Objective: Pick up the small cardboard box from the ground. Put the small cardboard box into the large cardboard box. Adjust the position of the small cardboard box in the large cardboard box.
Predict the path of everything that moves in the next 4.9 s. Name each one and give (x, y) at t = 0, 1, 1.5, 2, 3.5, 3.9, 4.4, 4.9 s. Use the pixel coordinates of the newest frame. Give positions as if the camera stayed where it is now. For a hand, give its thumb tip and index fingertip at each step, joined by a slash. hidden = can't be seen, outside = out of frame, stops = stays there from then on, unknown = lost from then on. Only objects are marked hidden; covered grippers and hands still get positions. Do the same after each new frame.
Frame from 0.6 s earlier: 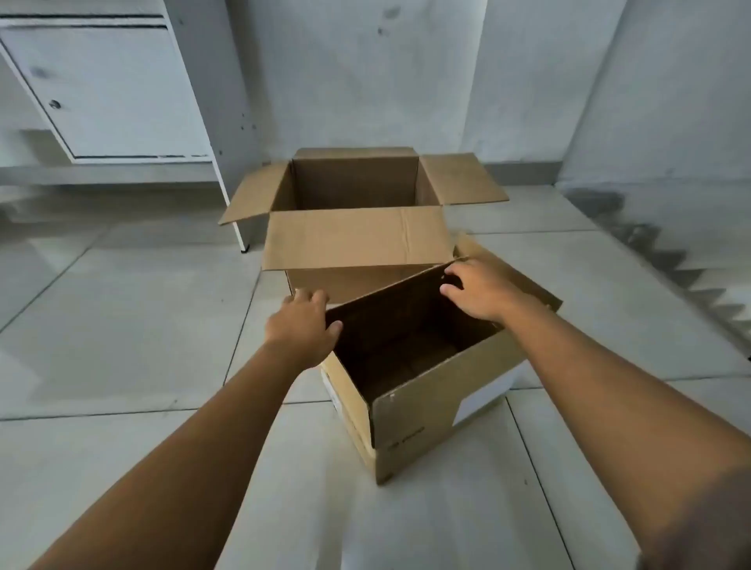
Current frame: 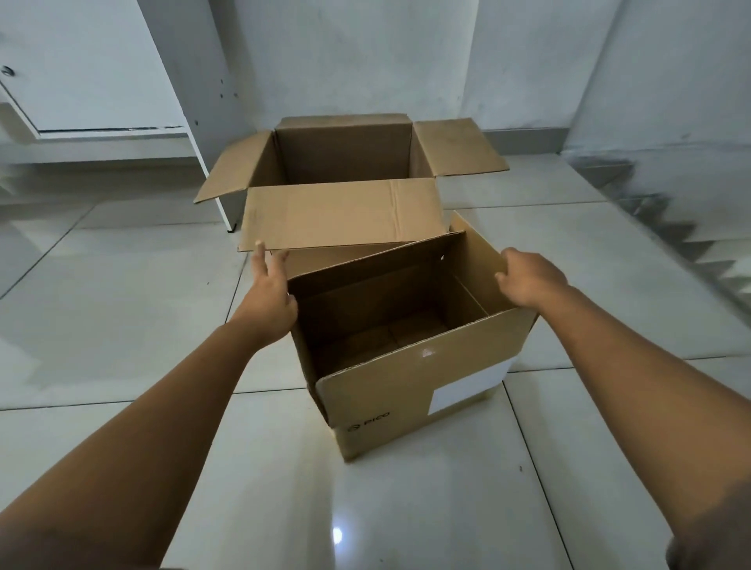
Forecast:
small cardboard box with white label: (405, 341) (408, 310) (401, 114) (355, 12) (343, 151) (343, 152) (341, 145) (335, 125)
large cardboard box: (344, 188) (344, 188) (344, 188) (344, 188) (344, 188) (344, 188) (343, 148) (335, 130)
left hand: (288, 297)/(287, 250) (273, 250)/(266, 270) outside/(179, 21) outside (258, 119)/(258, 123) (261, 173)/(226, 173) (286, 189)/(247, 173) (287, 164)/(254, 150)
right hand: (504, 269)/(507, 258) (556, 243)/(556, 224) outside outside (418, 124)/(420, 124) (412, 170)/(442, 160) (399, 181)/(437, 156) (384, 153)/(420, 131)

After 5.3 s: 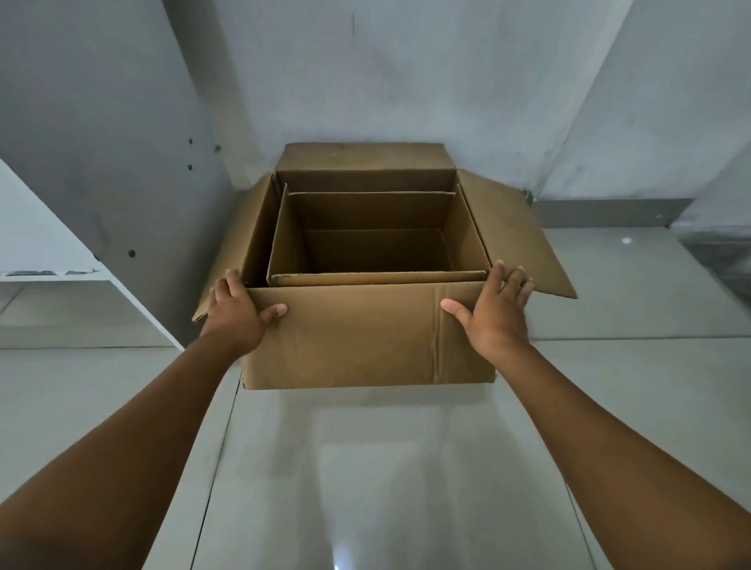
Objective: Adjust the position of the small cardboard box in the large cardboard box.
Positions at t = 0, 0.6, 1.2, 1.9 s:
small cardboard box with white label: (375, 239) (364, 226) (340, 227) (301, 219)
large cardboard box: (372, 259) (363, 253) (336, 254) (298, 250)
left hand: (284, 303)/(232, 268) (259, 266)/(199, 275) (182, 246)/(192, 258) (232, 276)/(191, 250)
right hand: (445, 296)/(504, 257) (435, 284)/(486, 246) (403, 282)/(450, 234) (351, 279)/(403, 235)

